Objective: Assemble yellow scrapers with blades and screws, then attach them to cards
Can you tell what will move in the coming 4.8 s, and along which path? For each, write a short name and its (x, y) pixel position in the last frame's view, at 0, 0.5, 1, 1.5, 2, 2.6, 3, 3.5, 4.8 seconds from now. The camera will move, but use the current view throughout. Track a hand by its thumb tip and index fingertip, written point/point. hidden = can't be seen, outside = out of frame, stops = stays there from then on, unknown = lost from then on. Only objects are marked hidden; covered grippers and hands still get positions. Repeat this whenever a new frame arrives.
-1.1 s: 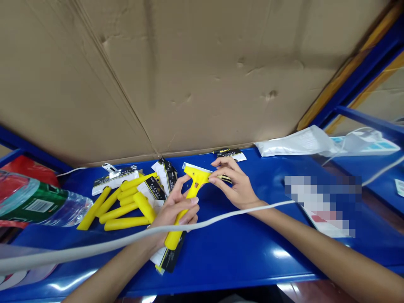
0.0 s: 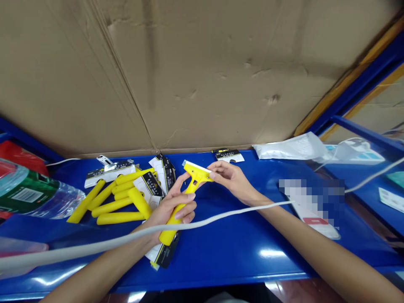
yellow scraper with blade: (183, 200) (166, 185) (167, 184) (175, 193) (179, 194) stops
left hand: (198, 196)/(193, 170) (176, 179)/(169, 153) (177, 179)/(168, 153) (188, 186)/(183, 165) (195, 190)/(189, 170) (196, 192)/(191, 169) (196, 192)/(192, 170) (195, 192)/(190, 171) (192, 192)/(189, 167)
right hand: (209, 173)/(208, 170) (190, 186)/(185, 183) (193, 176)/(193, 178) (187, 161)/(186, 164) (189, 165)/(188, 168) (187, 166)/(187, 168) (189, 168)/(189, 169) (190, 166)/(192, 168) (188, 167)/(189, 169)

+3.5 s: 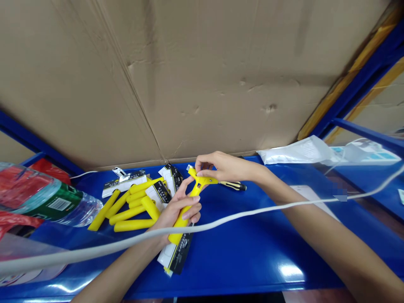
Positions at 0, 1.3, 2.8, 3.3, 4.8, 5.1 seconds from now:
yellow scraper with blade: (189, 201) (189, 201) (181, 194) stops
black and yellow screwdriver: (232, 185) (232, 185) (230, 149) (222, 150) (217, 156) (217, 158)
left hand: (203, 198)/(198, 178) (201, 197)/(197, 174) (188, 187)/(181, 167) (190, 188)/(184, 170) stops
right hand: (198, 174)/(199, 175) (196, 175)/(197, 177) (229, 155)/(228, 153) (220, 151)/(216, 142) (217, 160)/(214, 152) (215, 165)/(214, 157)

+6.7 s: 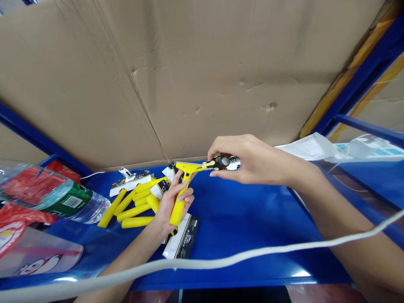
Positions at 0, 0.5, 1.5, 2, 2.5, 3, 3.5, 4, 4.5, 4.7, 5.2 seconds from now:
yellow scraper with blade: (182, 189) (184, 192) (188, 195) stops
black and yellow screwdriver: (213, 163) (214, 152) (215, 152) (221, 154) (223, 162) (219, 161) stops
left hand: (189, 182)/(183, 168) (191, 185)/(185, 168) (194, 188)/(189, 170) (194, 188)/(188, 171) (196, 190)/(188, 170) (198, 192)/(189, 171) stops
right hand: (214, 172)/(212, 165) (214, 155)/(207, 146) (210, 160)/(211, 150) (214, 162)/(217, 153) (217, 168)/(217, 158) (217, 169)/(213, 160) (213, 167)/(217, 155) (215, 168)/(216, 154) (216, 169)/(215, 156) (216, 169)/(217, 154) (216, 171)/(216, 158)

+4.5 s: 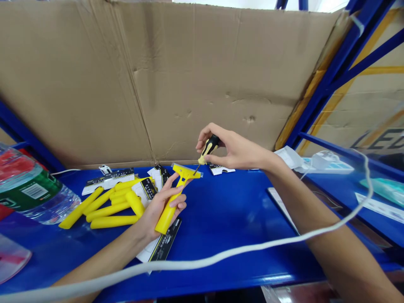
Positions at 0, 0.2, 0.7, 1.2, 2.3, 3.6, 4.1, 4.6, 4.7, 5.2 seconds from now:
right hand: (202, 158)/(202, 146) (202, 158)/(203, 145) (202, 160)/(202, 147) (202, 160)/(201, 149) (200, 164)/(207, 151) (194, 153)/(206, 141) (197, 156)/(198, 145) stops

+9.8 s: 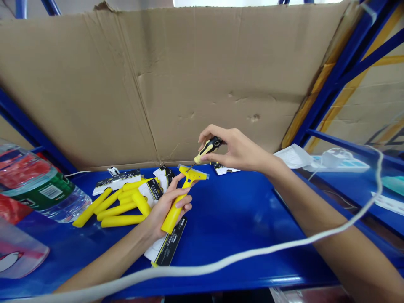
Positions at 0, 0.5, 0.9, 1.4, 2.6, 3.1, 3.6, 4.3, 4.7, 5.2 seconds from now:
yellow scraper with blade: (180, 195) (182, 196) (180, 196) (179, 195) (184, 183) (207, 167) (182, 155) (201, 166) (219, 183) (222, 183)
black and yellow screwdriver: (206, 150) (208, 150) (205, 151) (220, 157) (229, 197) (229, 197) (229, 197) (229, 197) (229, 197) hidden
black and white packaging card: (225, 168) (225, 168) (225, 168) (225, 168) (223, 165) (227, 166) (223, 165) (212, 172) (215, 165) (215, 162)
left hand: (191, 190)/(185, 172) (194, 190)/(187, 174) (194, 190)/(186, 174) (194, 190)/(185, 175) (197, 178)/(182, 161) (210, 151)/(202, 147) (178, 145)/(173, 140) (199, 160)/(192, 154) (211, 170)/(207, 164) (220, 174)/(212, 159)
right hand: (202, 159)/(203, 146) (199, 158)/(210, 150) (192, 158)/(207, 152) (207, 154)/(227, 159) (225, 166)/(227, 160) (229, 165)/(232, 158) (224, 171)/(223, 161) (216, 173)/(214, 165) (220, 165)/(218, 160) (216, 178)/(209, 178)

